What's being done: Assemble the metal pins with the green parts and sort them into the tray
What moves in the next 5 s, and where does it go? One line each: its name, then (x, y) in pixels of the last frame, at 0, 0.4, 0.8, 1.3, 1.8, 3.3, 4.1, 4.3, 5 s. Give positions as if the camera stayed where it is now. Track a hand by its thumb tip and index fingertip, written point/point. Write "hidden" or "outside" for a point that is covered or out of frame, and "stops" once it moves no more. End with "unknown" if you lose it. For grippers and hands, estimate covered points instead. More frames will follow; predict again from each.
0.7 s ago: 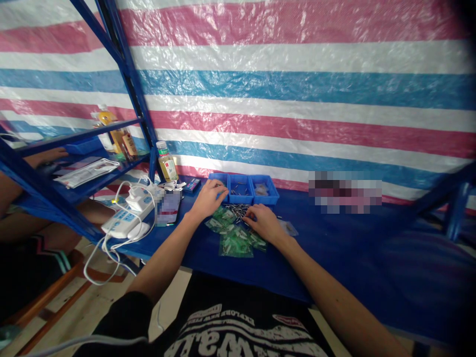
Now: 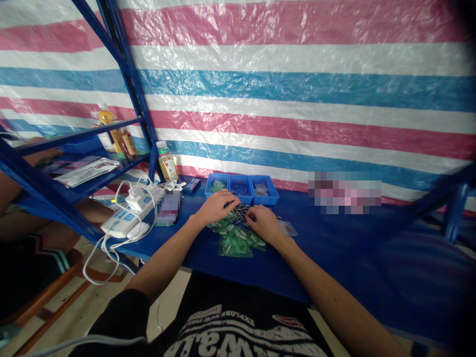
metal pin: (245, 216) (248, 212) (245, 208) stops
left hand: (240, 204)/(241, 206) (240, 204)/(242, 206) (245, 213)/(245, 212) (243, 208)/(245, 210) stops
right hand: (248, 217)/(248, 220) (251, 214)/(250, 217) (247, 210)/(246, 214) (247, 209)/(243, 208) (248, 208)/(245, 211) (247, 209)/(245, 212) (248, 209)/(244, 211) stops

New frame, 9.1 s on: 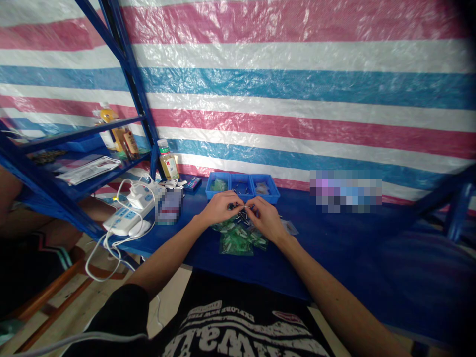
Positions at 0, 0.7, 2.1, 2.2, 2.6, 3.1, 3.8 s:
right hand: (248, 209)/(246, 210) (248, 208)/(246, 210) (249, 207)/(247, 210) (249, 206)/(247, 209) (249, 206)/(248, 209) (251, 205)/(249, 208) (257, 200)/(252, 198)

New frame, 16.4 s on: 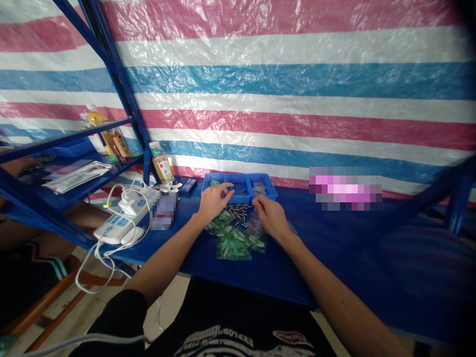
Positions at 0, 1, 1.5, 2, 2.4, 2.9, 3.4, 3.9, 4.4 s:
small dark hand tool: (224, 193) (228, 206) stops
left hand: (233, 192)/(234, 186) (239, 207)/(241, 204) (238, 208)/(241, 205) (240, 209)/(243, 207) (240, 212)/(243, 212) stops
right hand: (254, 203)/(253, 209) (247, 218)/(246, 217) (248, 219)/(247, 218) (247, 216)/(245, 215) (246, 212)/(243, 213) stops

